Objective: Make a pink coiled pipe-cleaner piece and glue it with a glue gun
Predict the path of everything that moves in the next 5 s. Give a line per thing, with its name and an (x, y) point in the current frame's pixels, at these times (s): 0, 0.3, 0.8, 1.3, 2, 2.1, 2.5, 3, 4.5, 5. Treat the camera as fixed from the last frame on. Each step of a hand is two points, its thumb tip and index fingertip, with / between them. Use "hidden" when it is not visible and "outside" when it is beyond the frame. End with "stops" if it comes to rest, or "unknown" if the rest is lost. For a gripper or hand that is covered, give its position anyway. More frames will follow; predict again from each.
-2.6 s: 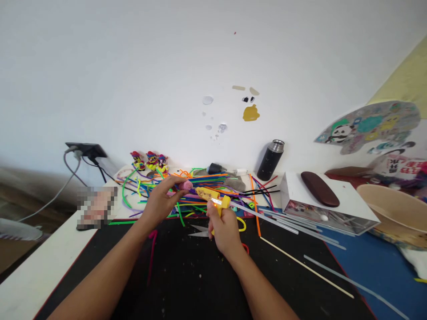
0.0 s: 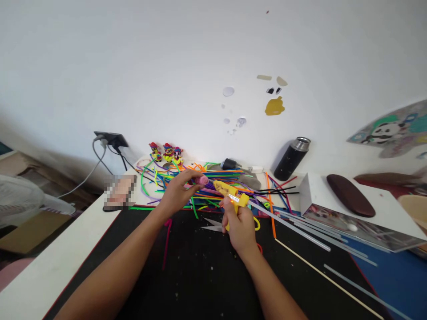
right hand: (225, 196)/(218, 211) (226, 197)/(218, 212) (225, 197)/(223, 224) stops

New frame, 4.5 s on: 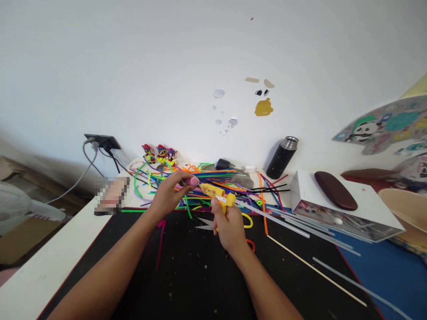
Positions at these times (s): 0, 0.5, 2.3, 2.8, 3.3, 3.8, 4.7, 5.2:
yellow glue gun: (219, 195) (222, 193) (213, 198) (191, 223) (183, 235) (182, 242) (181, 250) (181, 250)
light pink pipe-cleaner coil: (194, 181) (195, 182) (184, 174) (180, 170) (180, 171) (178, 169) (149, 152) (146, 151)
left hand: (196, 184)/(195, 181) (195, 184)/(195, 181) (185, 177)/(185, 172) (182, 173)/(181, 168) (183, 174)/(183, 170) (180, 173)/(181, 167) (152, 157)/(152, 150) (147, 156)/(149, 149)
right hand: (213, 198)/(212, 221) (216, 196)/(214, 220) (205, 203)/(206, 215) (188, 231)/(195, 225) (184, 243)/(188, 232) (185, 252)/(188, 238) (161, 223)/(168, 219) (161, 225)/(167, 221)

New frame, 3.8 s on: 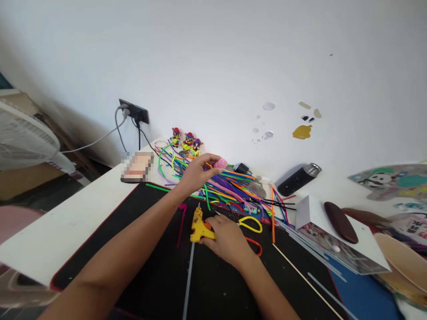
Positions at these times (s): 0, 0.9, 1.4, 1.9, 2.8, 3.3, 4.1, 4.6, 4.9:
light pink pipe-cleaner coil: (221, 164) (204, 142) (202, 140) (202, 141) (202, 141) (207, 145) (230, 188) (233, 193) (232, 194)
magenta pipe cleaner with coiled end: (181, 223) (181, 223) (181, 223) (181, 223) (179, 233) (171, 231) (239, 211) (244, 215) (244, 215)
left hand: (223, 168)/(223, 163) (207, 148)/(206, 141) (204, 145)/(204, 139) (205, 146)/(204, 140) (204, 146)/(204, 139) (210, 150)/(209, 144) (231, 190)/(230, 187) (231, 196)/(234, 194) (230, 197)/(233, 194)
right hand: (202, 238)/(205, 226) (183, 206)/(187, 204) (182, 207)/(186, 206) (178, 211)/(181, 209) (176, 213)/(179, 209) (163, 212)/(170, 210) (240, 193)/(237, 194) stops

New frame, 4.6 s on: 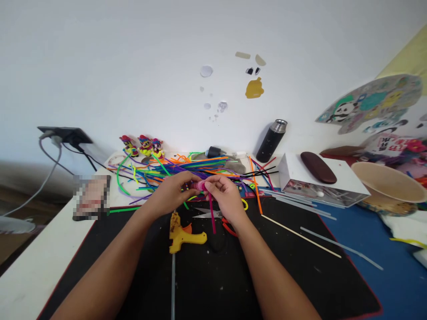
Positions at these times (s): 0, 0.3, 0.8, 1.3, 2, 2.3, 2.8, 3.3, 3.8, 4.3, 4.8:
magenta pipe cleaner with coiled end: (211, 205) (211, 206) (215, 209) (216, 207) (216, 206) (215, 200) (217, 207) (215, 207) (213, 204) (207, 180) (205, 179)
left hand: (199, 189)/(202, 185) (198, 190)/(203, 185) (198, 191)/(204, 186) (200, 190)/(204, 186) (200, 189)/(202, 186) (201, 187)/(202, 183) (202, 188)/(202, 184) (202, 187)/(203, 185) (201, 186)/(203, 178) (201, 183)/(203, 172) (199, 181)/(201, 172)

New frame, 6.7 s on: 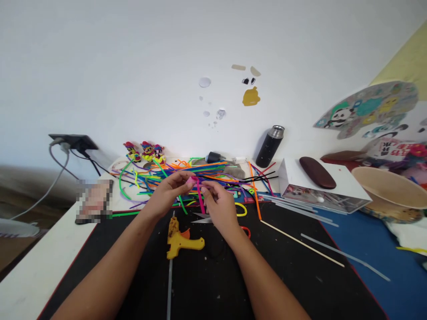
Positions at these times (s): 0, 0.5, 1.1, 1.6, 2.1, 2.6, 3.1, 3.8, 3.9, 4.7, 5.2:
light pink pipe-cleaner coil: (191, 181) (196, 188) (197, 187) (197, 184) (196, 183) (198, 185) (199, 185) (198, 187) (196, 186) hidden hidden
magenta pipe cleaner with coiled end: (200, 196) (197, 194) (196, 195) (196, 200) (203, 203) (204, 207) (204, 206) (203, 204) (203, 202) (199, 195) (197, 192)
left hand: (194, 184)/(194, 177) (199, 189)/(201, 183) (199, 188)/(198, 181) (199, 187)/(198, 178) (200, 188)/(200, 180) (200, 190)/(199, 183) (199, 189)/(197, 181) (198, 189)/(202, 184) (197, 188)/(200, 182) (194, 185)/(202, 183) (190, 189)/(202, 186)
right hand: (203, 188)/(199, 184) (203, 189)/(199, 183) (204, 188)/(201, 184) (203, 188)/(201, 180) (204, 184)/(203, 179) (202, 186)/(201, 182) (202, 185)/(200, 182) (200, 186)/(200, 182) (200, 187)/(200, 184) (196, 195)/(196, 196) (195, 200)/(194, 200)

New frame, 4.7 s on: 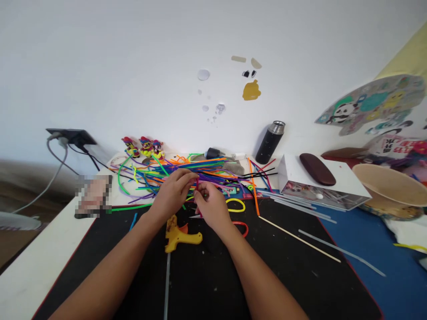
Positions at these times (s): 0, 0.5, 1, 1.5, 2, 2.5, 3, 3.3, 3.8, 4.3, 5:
light pink pipe-cleaner coil: hidden hidden hidden (187, 193) (187, 190) (190, 189) (190, 185) (191, 182) (192, 180) (190, 182) hidden
magenta pipe cleaner with coiled end: (197, 190) (195, 188) (196, 187) (195, 196) (195, 193) (197, 191) (197, 184) (197, 180) (197, 180) (196, 182) (202, 191)
left hand: (192, 180)/(200, 178) (189, 185)/(201, 182) (190, 189)/(199, 184) (191, 196)/(200, 187) (191, 194)/(197, 186) (194, 194)/(198, 185) (194, 186)/(198, 177) (195, 183)/(198, 177) (195, 181)/(197, 175) (195, 182)/(198, 177) (194, 186)/(202, 185)
right hand: (194, 191)/(194, 192) (194, 196)/(192, 196) (197, 191)/(196, 193) (198, 186)/(198, 191) (199, 183)/(199, 190) (199, 181)/(201, 190) (200, 181)/(201, 190) (199, 182)/(197, 188) (198, 187)/(194, 182) (197, 189)/(194, 188) (198, 191)/(198, 196)

